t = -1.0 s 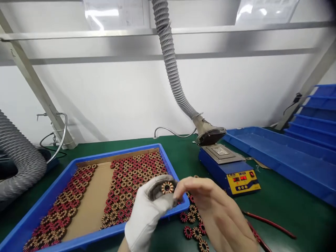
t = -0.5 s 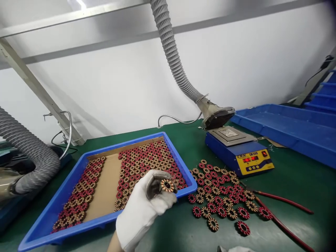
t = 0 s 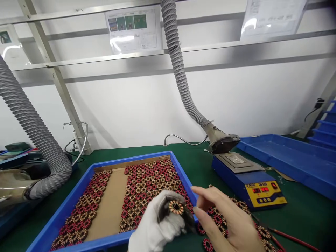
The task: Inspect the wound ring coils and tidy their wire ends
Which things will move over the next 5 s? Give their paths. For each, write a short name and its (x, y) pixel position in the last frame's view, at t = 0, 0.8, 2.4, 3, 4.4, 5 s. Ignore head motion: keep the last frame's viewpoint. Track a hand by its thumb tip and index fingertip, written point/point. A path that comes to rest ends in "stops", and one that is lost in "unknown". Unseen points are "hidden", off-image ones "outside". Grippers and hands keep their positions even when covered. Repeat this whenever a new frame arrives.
copper-wound ring coil: (176, 207) (180, 218) (174, 212) (175, 213) (174, 203) (174, 205)
left hand: (188, 215)/(182, 204) (182, 214)/(179, 202) (184, 218)/(180, 203) (193, 224)/(183, 213) (174, 200)/(178, 199) (172, 206)/(178, 198)

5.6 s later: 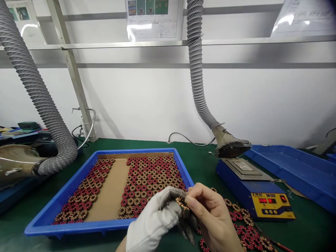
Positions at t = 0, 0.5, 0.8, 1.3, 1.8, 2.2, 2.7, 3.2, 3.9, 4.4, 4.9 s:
copper-wound ring coil: (182, 204) (181, 201) (181, 204) (170, 200) (177, 206) (181, 206) (181, 205) (183, 210) (183, 212) (169, 202) (181, 211)
left hand: (184, 202)/(191, 197) (181, 202)/(185, 197) (190, 210)/(185, 197) (179, 210)/(177, 197) (194, 219)/(184, 204) (180, 197)/(182, 199) (180, 197)/(181, 201) (177, 204)/(184, 201) (194, 226)/(187, 197) (173, 207)/(178, 199) (201, 228)/(185, 207)
right hand: (188, 195)/(188, 210) (192, 188)/(189, 201) (191, 196)/(189, 203) (180, 197)/(186, 214) (181, 203)/(183, 218) (186, 196)/(185, 210) (186, 196)/(186, 212) (188, 197)/(185, 211) (189, 202)/(184, 212) (183, 197)/(188, 215) (186, 209)/(186, 224)

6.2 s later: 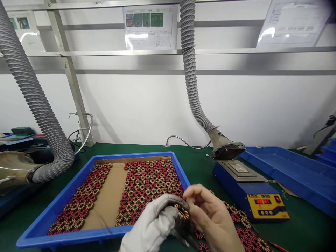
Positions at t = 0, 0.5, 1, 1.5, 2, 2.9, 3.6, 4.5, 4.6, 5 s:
copper-wound ring coil: (182, 213) (179, 213) (181, 215) (176, 208) (180, 217) (182, 220) (164, 214) (159, 211) (161, 221) (164, 211)
left hand: (172, 208)/(175, 199) (177, 205)/(183, 203) (177, 207)/(183, 205) (179, 207)/(188, 203) (188, 227)/(185, 210) (188, 221)/(186, 219) (170, 213)/(176, 217) (165, 213)/(175, 215) (164, 213)/(174, 217) (167, 213)/(176, 215)
right hand: (186, 203)/(180, 200) (184, 210)/(181, 221) (185, 202)/(187, 222) (186, 202)/(186, 218) (184, 219)/(174, 211) (184, 219)/(185, 223) (185, 209)/(182, 205) (192, 199)/(195, 228) (190, 203)/(188, 216) (186, 204)/(191, 230)

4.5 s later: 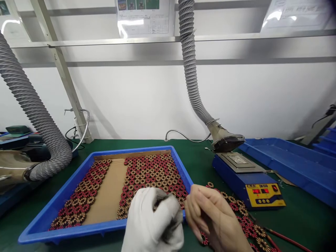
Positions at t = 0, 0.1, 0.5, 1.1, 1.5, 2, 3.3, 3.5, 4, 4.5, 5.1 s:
copper-wound ring coil: (159, 206) (161, 215) (164, 206) (163, 211) (164, 206) (166, 212) (160, 207) (166, 211) (165, 209) (168, 214) (171, 197)
left hand: (165, 207)/(175, 209) (163, 207)/(174, 211) (167, 207)/(176, 209) (165, 208)/(175, 214) (168, 210)/(178, 211) (165, 207)/(175, 213) (168, 210)/(177, 212) (166, 210)/(175, 216) (170, 209)/(178, 211) (171, 210)/(179, 219) (167, 192)/(172, 189)
right hand: (192, 193)/(196, 221) (191, 197)/(189, 210) (186, 199)/(191, 223) (180, 207)/(177, 208) (185, 202)/(190, 224) (182, 206)/(179, 209) (189, 192)/(198, 222) (183, 209)/(180, 208) (188, 197)/(201, 226) (185, 204)/(185, 213) (172, 206)/(172, 187)

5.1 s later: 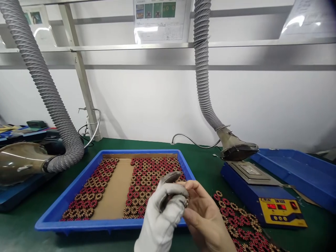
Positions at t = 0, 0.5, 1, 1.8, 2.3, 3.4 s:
copper-wound ring coil: (184, 202) (178, 204) (183, 202) (188, 195) (182, 209) (177, 213)
left hand: (180, 196)/(184, 193) (165, 184)/(169, 190) (182, 199)/(182, 205) (171, 201)/(172, 182) (174, 193)/(177, 201) (180, 214)/(190, 199)
right hand: (187, 210)/(184, 191) (186, 207)/(176, 195) unknown

